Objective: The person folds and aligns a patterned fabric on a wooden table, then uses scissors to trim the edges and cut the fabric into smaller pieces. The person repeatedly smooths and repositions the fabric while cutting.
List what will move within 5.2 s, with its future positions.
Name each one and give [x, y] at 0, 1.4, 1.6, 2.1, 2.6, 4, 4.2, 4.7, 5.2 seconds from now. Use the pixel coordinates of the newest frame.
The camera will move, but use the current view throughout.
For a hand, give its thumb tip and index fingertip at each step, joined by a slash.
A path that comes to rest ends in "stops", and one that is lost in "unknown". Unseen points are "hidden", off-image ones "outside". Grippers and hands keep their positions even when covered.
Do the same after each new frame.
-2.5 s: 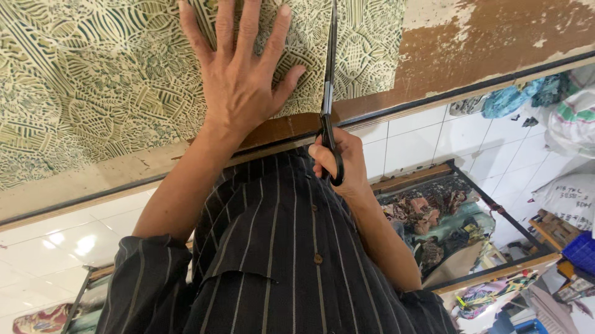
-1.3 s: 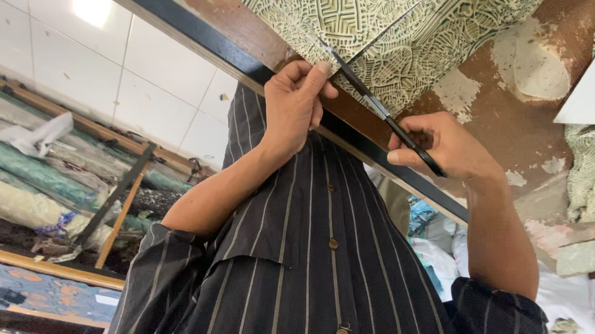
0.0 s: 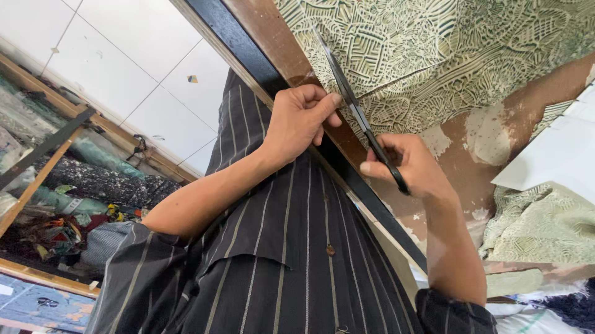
black-handled scissors: [361, 119] outside outside outside outside hidden hidden hidden hidden
green patterned fabric sheet: [418, 56] outside outside outside outside hidden hidden hidden hidden
left hand: [336, 95]/[336, 109] [285, 79]/[287, 96] [278, 77]/[283, 92] [274, 66]/[283, 87] [268, 75]/[275, 94] outside outside outside outside
right hand: [366, 168]/[376, 167] [259, 87]/[276, 88] [240, 71]/[264, 74] [209, 28]/[235, 35] outside outside outside unknown

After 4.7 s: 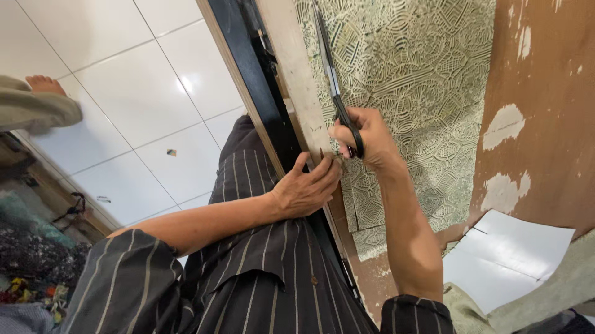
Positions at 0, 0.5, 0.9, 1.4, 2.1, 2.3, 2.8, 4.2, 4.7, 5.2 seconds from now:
black-handled scissors: [334, 85] [344, 65] [347, 117] [427, 292] [429, 307] [407, 311] [388, 268] [397, 270] [401, 255] [404, 248]
green patterned fabric sheet: [404, 111] [404, 111] [404, 111] [427, 243] [384, 217] [459, 183] stops
left hand: [330, 195]/[336, 171] [338, 203]/[349, 177] [337, 199]/[342, 193] [401, 299]/[409, 301] [421, 270]/[438, 273] [390, 245]/[405, 245] [387, 214]/[400, 202] [392, 235]/[390, 228] unknown
right hand: [332, 128]/[336, 130] [338, 107]/[345, 113] [328, 156]/[338, 156] [404, 298]/[412, 302] [409, 313]/[413, 310] [392, 321]/[395, 313] [387, 298]/[385, 293] [397, 301]/[390, 291] [398, 285]/[398, 282] [400, 278]/[402, 277]

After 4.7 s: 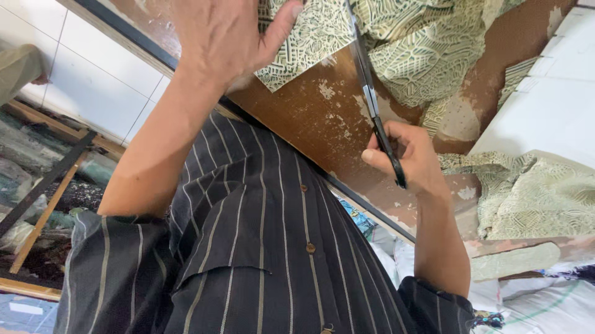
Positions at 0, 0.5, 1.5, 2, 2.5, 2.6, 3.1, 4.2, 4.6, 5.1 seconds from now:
black-handled scissors: [372, 104] [365, 86] [354, 32] outside outside outside outside outside outside outside
right hand: [367, 157]/[374, 153] [360, 143]/[370, 141] [348, 98]/[359, 99] [341, 74]/[354, 79] [420, 40]/[432, 33] outside outside outside outside [361, 27]/[381, 26]

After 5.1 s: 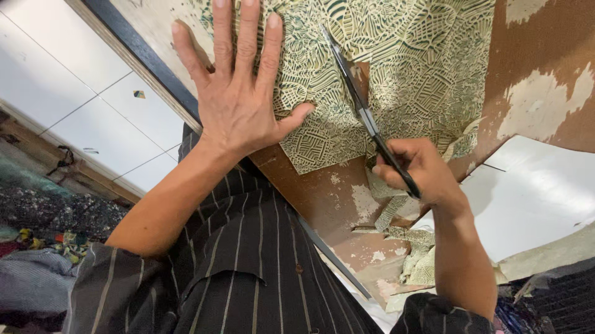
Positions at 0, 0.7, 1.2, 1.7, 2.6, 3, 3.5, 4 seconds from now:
black-handled scissors: [369, 122] [347, 105] [332, 96] [318, 99] [266, 94] [237, 80] [220, 53] [279, 67]
left hand: [321, 101]/[271, 18] [265, 28]/outside [271, 19]/outside outside outside outside outside outside
right hand: [374, 172]/[384, 173] [345, 162]/[354, 162] [333, 154]/[343, 156] [315, 153]/[328, 160] [239, 150]/[251, 154] [193, 129]/[201, 137] [157, 91]/[165, 104] [236, 120]/[249, 125]

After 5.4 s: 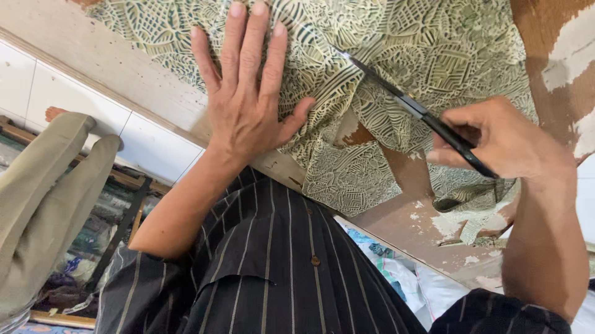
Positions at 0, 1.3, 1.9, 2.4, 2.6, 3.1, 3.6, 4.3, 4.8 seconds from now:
black-handled scissors: [415, 109] [369, 62] [327, 27] [226, 42] [278, 152] [187, 205] [128, 209] [125, 201] [131, 182]
left hand: [297, 102]/[277, 27] [312, 91]/[266, 17] [312, 94]/[268, 14] [301, 99]/[275, 38] [212, 99]/[216, 64] [167, 101]/[184, 77] [168, 97]/[180, 83] [160, 86]/[168, 89] [167, 91]/[165, 91]
right hand: [430, 156]/[446, 153] [398, 121]/[414, 118] [363, 106]/[383, 93] [295, 86]/[337, 75] [295, 169]/[330, 164] [188, 222]/[191, 219] [139, 201]/[144, 202] [142, 189]/[146, 195] [154, 174]/[160, 178]

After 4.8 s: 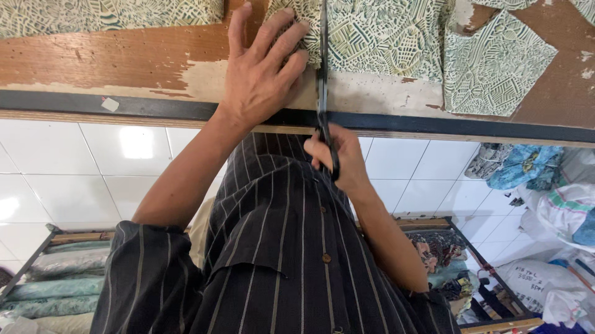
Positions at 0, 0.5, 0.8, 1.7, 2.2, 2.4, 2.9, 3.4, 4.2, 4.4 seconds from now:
black-handled scissors: [323, 97] [323, 71] [319, 71] outside outside outside outside outside hidden hidden
shaped green patterned fabric piece: [423, 46] [423, 46] [423, 46] [487, 53] [460, 38] [573, 65] outside [302, 53] hidden hidden
left hand: [291, 65]/[293, 59] [295, 65]/[293, 59] [292, 72]/[290, 59] [383, 2]/outside [335, 40]/outside [448, 80]/[428, 20] outside outside outside outside
right hand: [309, 144]/[313, 147] [315, 125]/[319, 129] [309, 121]/[317, 127] outside [515, 52]/[527, 44] outside outside [375, 9]/outside unknown

